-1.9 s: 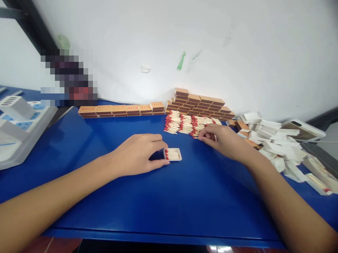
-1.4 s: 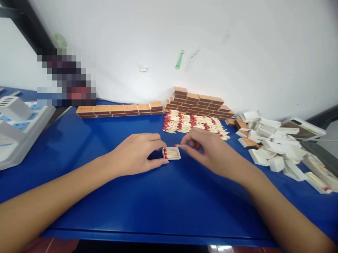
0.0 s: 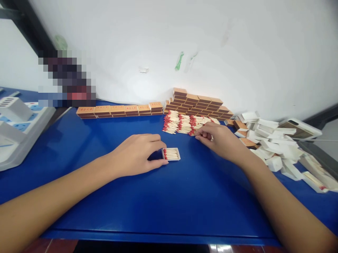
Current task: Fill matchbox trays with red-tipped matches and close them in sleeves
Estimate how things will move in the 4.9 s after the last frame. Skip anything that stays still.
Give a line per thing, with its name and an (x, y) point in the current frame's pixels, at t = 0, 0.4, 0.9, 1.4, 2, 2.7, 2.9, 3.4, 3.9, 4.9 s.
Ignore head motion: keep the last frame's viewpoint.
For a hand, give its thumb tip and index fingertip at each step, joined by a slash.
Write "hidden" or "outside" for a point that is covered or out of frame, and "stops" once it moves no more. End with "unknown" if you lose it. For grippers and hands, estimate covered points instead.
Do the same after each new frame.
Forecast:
small bunch of red-tipped matches: (196, 136) (197, 137) (185, 141) (171, 155) hidden hidden hidden hidden hidden hidden
small bunch of red-tipped matches: hidden hidden hidden hidden hidden (193, 137) (177, 149) (171, 152) hidden hidden
right hand: (198, 137)/(196, 139) (198, 136)/(199, 141) (187, 142)/(189, 144) (177, 159)/(176, 160) (192, 141)/(190, 144) (195, 137)/(196, 141) (181, 149)/(180, 151) (176, 154)/(176, 155) (195, 136)/(196, 138) (198, 139)/(198, 141)

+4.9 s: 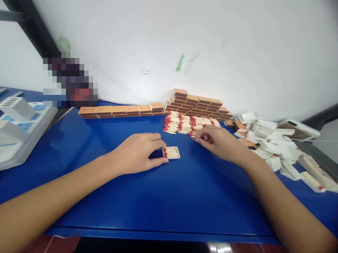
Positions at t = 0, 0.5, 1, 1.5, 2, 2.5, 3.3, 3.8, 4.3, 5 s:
orange matchbox sleeve: (217, 101) (217, 101) (217, 101) (217, 101) (217, 101) (217, 101) (217, 101) (217, 101) (217, 101) (227, 96)
small bunch of red-tipped matches: (195, 138) (195, 138) (195, 139) (194, 139) (196, 140) (187, 143) (170, 152) (170, 153) hidden hidden
right hand: (198, 139)/(198, 141) (198, 138)/(201, 142) (198, 138)/(199, 142) (198, 140)/(200, 144) (199, 140)/(200, 143) (190, 142)/(193, 146) (172, 151)/(168, 153) (175, 153)/(168, 154) (199, 128)/(196, 133) (227, 95)/(234, 100)

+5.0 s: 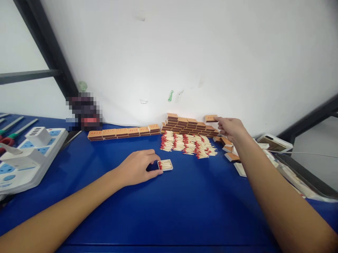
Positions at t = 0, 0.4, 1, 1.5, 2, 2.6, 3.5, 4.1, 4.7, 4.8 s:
white matchbox tray: (165, 165) (165, 156) (166, 153) (165, 153) (164, 153) (163, 161) hidden hidden hidden hidden
orange matchbox sleeve: (211, 119) (177, 150) (178, 150) (177, 151) (177, 153) (170, 159) (134, 131) (137, 128) hidden hidden
left hand: (162, 171)/(160, 164) (160, 162)/(160, 156) (161, 161)/(161, 152) (160, 159)/(159, 150) (162, 159)/(159, 151) (170, 169)/(162, 157) (145, 134)/(141, 130) (148, 133)/(143, 123) (157, 132)/(150, 130) (157, 132)/(149, 129)
right hand: (211, 117)/(217, 122) (179, 146)/(183, 153) (178, 149)/(184, 155) (180, 148)/(183, 158) (179, 149)/(182, 161) (174, 155)/(165, 161) (181, 149)/(176, 152) (180, 149)/(188, 160) (178, 150)/(187, 161) (177, 151)/(186, 161)

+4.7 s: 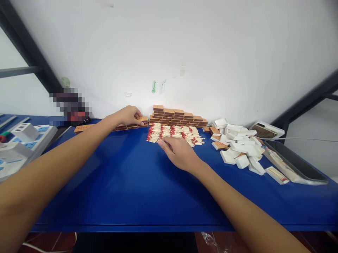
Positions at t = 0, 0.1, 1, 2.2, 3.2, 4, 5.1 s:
white matchbox tray: hidden hidden (219, 123) (151, 162) (151, 163) (154, 161) (153, 162)
small bunch of red-tipped matches: hidden hidden hidden hidden (172, 147) (154, 158) (153, 165)
left hand: (144, 125)/(137, 124) (144, 125)/(136, 123) (141, 136)/(144, 137) (150, 171)/(149, 160) (147, 171)/(146, 160) (148, 167)/(148, 160) (149, 166)/(149, 160)
right hand: (158, 141)/(168, 150) (158, 141)/(167, 151) (219, 120)/(219, 122) (162, 152)/(161, 153) (175, 146)/(176, 149) (158, 157)/(159, 158) (158, 162)/(158, 165)

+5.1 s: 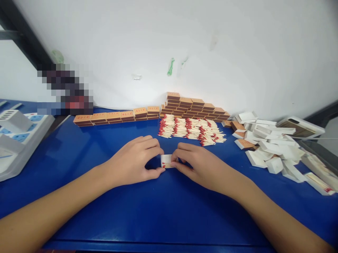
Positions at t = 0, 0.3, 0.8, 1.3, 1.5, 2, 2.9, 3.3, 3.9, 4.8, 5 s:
small bunch of red-tipped matches: hidden hidden hidden hidden (191, 139) (190, 141) (182, 145) (175, 155) (171, 158) stops
right hand: (174, 162)/(174, 165) (174, 162)/(175, 165) (175, 163)/(179, 166) (194, 138)/(193, 141) (198, 138)/(196, 141) (195, 140)/(197, 144) (189, 145)/(191, 149) (183, 153)/(184, 157) (178, 159)/(178, 161) stops

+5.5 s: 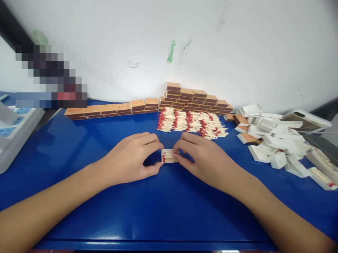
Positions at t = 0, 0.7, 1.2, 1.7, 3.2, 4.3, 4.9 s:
right hand: (178, 152)/(176, 155) (180, 148)/(177, 151) (181, 146)/(179, 148) (194, 133)/(192, 136) stops

